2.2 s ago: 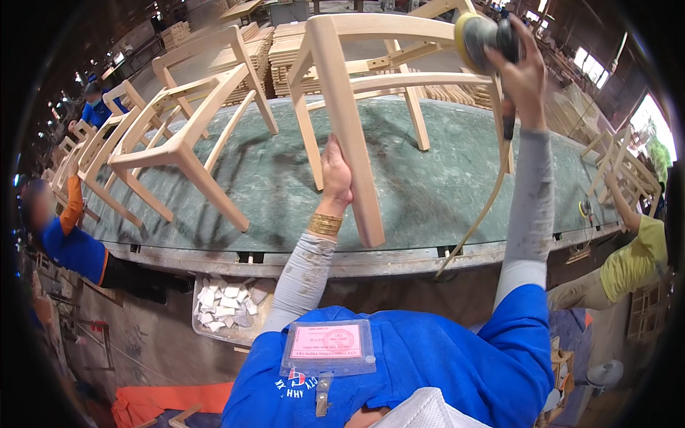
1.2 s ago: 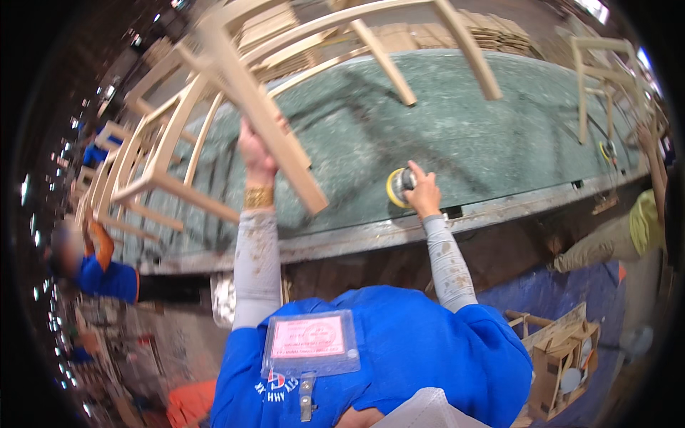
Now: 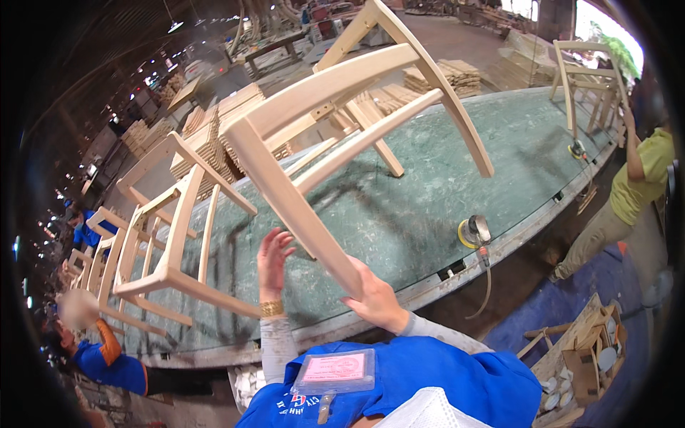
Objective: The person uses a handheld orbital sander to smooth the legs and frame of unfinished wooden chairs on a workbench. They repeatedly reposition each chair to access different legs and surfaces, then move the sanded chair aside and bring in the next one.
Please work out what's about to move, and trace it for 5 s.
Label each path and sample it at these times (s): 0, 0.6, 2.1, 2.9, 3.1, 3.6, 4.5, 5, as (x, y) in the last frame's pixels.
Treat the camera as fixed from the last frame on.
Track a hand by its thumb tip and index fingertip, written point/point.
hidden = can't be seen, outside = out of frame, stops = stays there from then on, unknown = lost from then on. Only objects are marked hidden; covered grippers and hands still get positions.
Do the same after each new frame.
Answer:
orbital sander with yellow pad: (474, 231) (474, 231) (469, 229) (441, 85) (435, 75) (450, 74) (454, 91) (446, 78)
unfinished wooden chair frame: (348, 134) (362, 139) (321, 139) (328, 139) (325, 145) (331, 141) stops
left hand: (273, 239)/(275, 227) (283, 200)/(311, 204) (214, 184)/(233, 200) (232, 216)/(248, 227) (245, 238)/(256, 246) (249, 238)/(260, 247) (244, 231)/(257, 242) (246, 228)/(256, 237)
right hand: (343, 300)/(350, 257) (416, 296)/(428, 284) (472, 237)/(469, 206) (447, 95)/(457, 57) (444, 81)/(454, 43) (459, 90)/(471, 53) stops

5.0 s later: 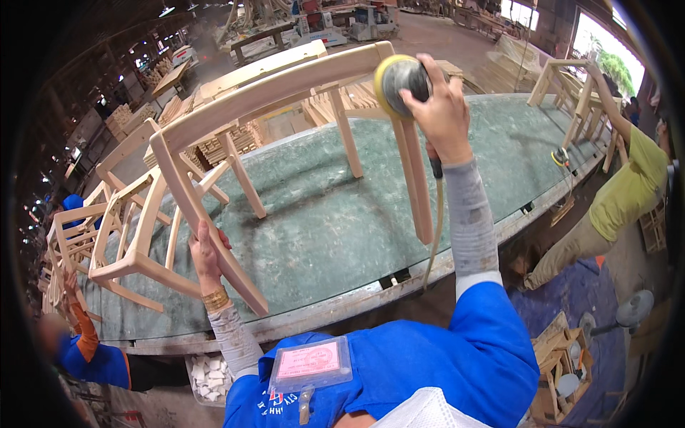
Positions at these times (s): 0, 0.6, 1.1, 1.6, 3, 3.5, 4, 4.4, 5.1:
orbital sander with yellow pad: (404, 86) (396, 83) (400, 73) (425, 78) (307, 217) (203, 90) (212, 84) (202, 137) (160, 134)
unfinished wooden chair frame: (284, 139) (282, 137) (281, 138) (288, 135) (242, 145) (221, 159) (220, 162) (224, 158) (242, 145)
left hand: (202, 220)/(213, 228) (204, 215)/(212, 223) (208, 217)/(214, 224) (209, 218)/(214, 225) (209, 199)/(232, 197) (219, 215)/(240, 204) (222, 216)/(244, 203) (220, 208)/(242, 194) (221, 203)/(243, 198)
right hand: (406, 97)/(422, 58) (401, 96)/(413, 58) (406, 84)/(419, 47) (423, 76)/(441, 48) (314, 230)/(314, 188) (204, 94)/(200, 51) (207, 81)/(207, 38) (211, 140)/(187, 104) (174, 137)/(144, 115)

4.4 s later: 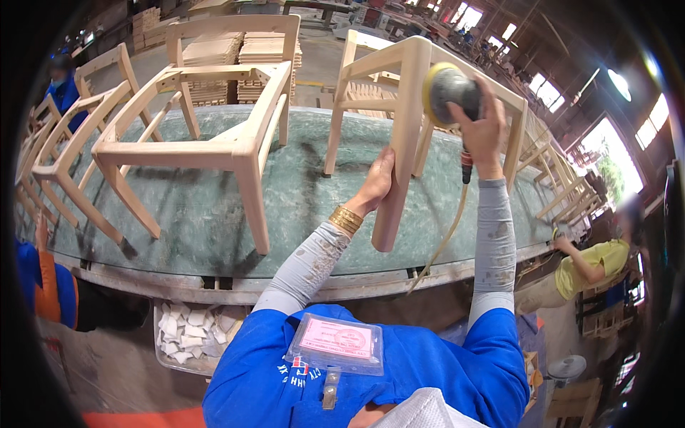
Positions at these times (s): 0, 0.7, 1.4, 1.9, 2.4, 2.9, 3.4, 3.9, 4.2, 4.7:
orbital sander with yellow pad: (452, 95) (433, 61) (427, 71) (500, 93) (418, 84) (417, 77) (420, 225) (403, 233) (402, 242) (406, 209)
unfinished wooden chair frame: (417, 112) (440, 115) (437, 114) (433, 99) (421, 102) (426, 109) (428, 102) (427, 104) (426, 106) (424, 97)
left hand: (390, 149)/(400, 147) (386, 144)/(399, 150) (381, 164)/(399, 173) (386, 156)/(402, 158) (387, 158)/(404, 162) (388, 160)/(405, 164) (398, 121)/(409, 145) (402, 130)/(411, 155) stops
right hand: (452, 102)/(474, 72) (431, 72)/(444, 39) (426, 86)/(426, 52) (497, 94)/(518, 75) (430, 92)/(429, 57) (432, 68)/(440, 32) (422, 243)/(445, 213) (401, 248)/(424, 221) (401, 261)/(425, 235) (404, 233)/(431, 206)

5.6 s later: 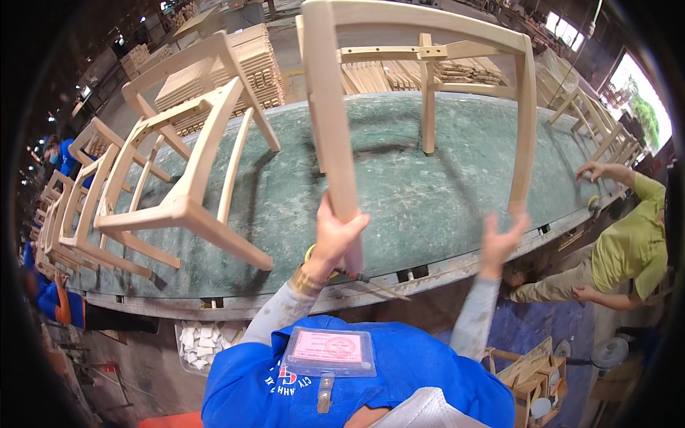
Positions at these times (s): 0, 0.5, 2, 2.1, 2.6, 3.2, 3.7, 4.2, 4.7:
orbital sander with yellow pad: (315, 257) (315, 257) (315, 257) (318, 257) (335, 259) (240, 134) (289, 46) (289, 31) (255, 105)
unfinished wooden chair frame: (412, 80) (481, 106) (572, 132) stops
unfinished wooden chair frame: (187, 160) (187, 160) (235, 134) (243, 125) (257, 110) (261, 97) (249, 104) (244, 101) (254, 96)
left hand: (369, 216)/(352, 193) (456, 213)/(445, 190) (204, 252)/(187, 243) (171, 221)/(163, 211) (158, 180)/(155, 174) (157, 168)/(154, 164) (155, 175)/(153, 168) (154, 168)/(152, 162) (155, 167)/(153, 164)
right hand: (480, 213)/(504, 202) (552, 201)/(559, 197) (261, 157)/(258, 161) (246, 153)/(243, 152) (340, 270)/(336, 243) (243, 170)/(238, 121) (277, 54)/(277, 16) (279, 41)/(282, 6) (256, 124)/(258, 67)

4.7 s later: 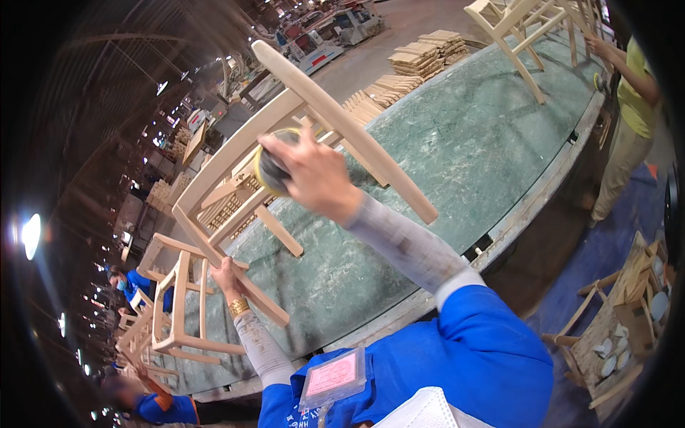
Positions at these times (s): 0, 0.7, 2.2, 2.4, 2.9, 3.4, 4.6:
orbital sander with yellow pad: (281, 163) (368, 167) (370, 279) (362, 278) (205, 270) (136, 228) (156, 261)
unfinished wooden chair frame: (278, 171) (280, 163) (265, 186) (261, 188) (247, 196) (235, 201) (232, 205)
left hand: (226, 255)/(223, 254) (229, 255)/(226, 254) (216, 255)/(235, 247) (219, 259)/(238, 250) (230, 260)/(234, 244) (229, 250)/(236, 235) (265, 272)/(257, 248)
right hand: (288, 173)/(269, 136) (390, 171)/(370, 135) (392, 279)/(372, 248) (382, 278)/(364, 250) (260, 242)/(220, 223) (159, 180)/(134, 170) (184, 213)/(158, 218)

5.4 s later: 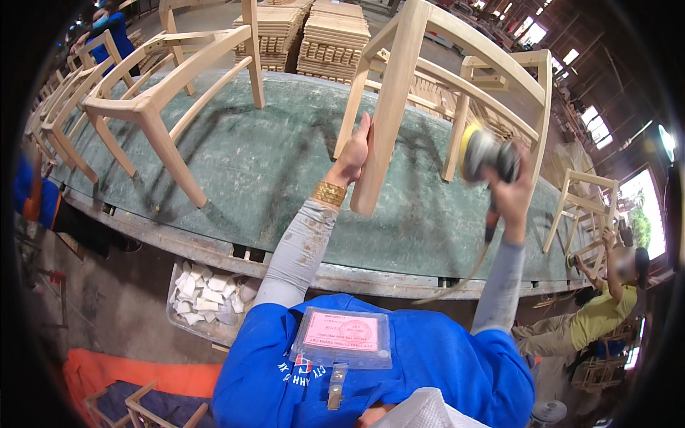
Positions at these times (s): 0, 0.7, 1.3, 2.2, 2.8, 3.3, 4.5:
orbital sander with yellow pad: (488, 156) (426, 202) (396, 64) (416, 204) (394, 237) stops
unfinished wooden chair frame: (449, 91) (459, 94) (434, 77) (464, 93) (479, 118) (497, 146) (469, 103)
left hand: (361, 113)/(391, 125) (370, 130)/(393, 144) (372, 121)/(391, 132) (377, 138)/(381, 142) (353, 197)/(343, 177) (346, 135)/(333, 124) (379, 95)/(361, 91)
right hand: (481, 169)/(508, 138) (426, 213)/(445, 188) (407, 71)/(398, 32) (426, 216)/(438, 187) (383, 172)/(396, 145) (448, 230)/(465, 207) (527, 183)/(508, 173)

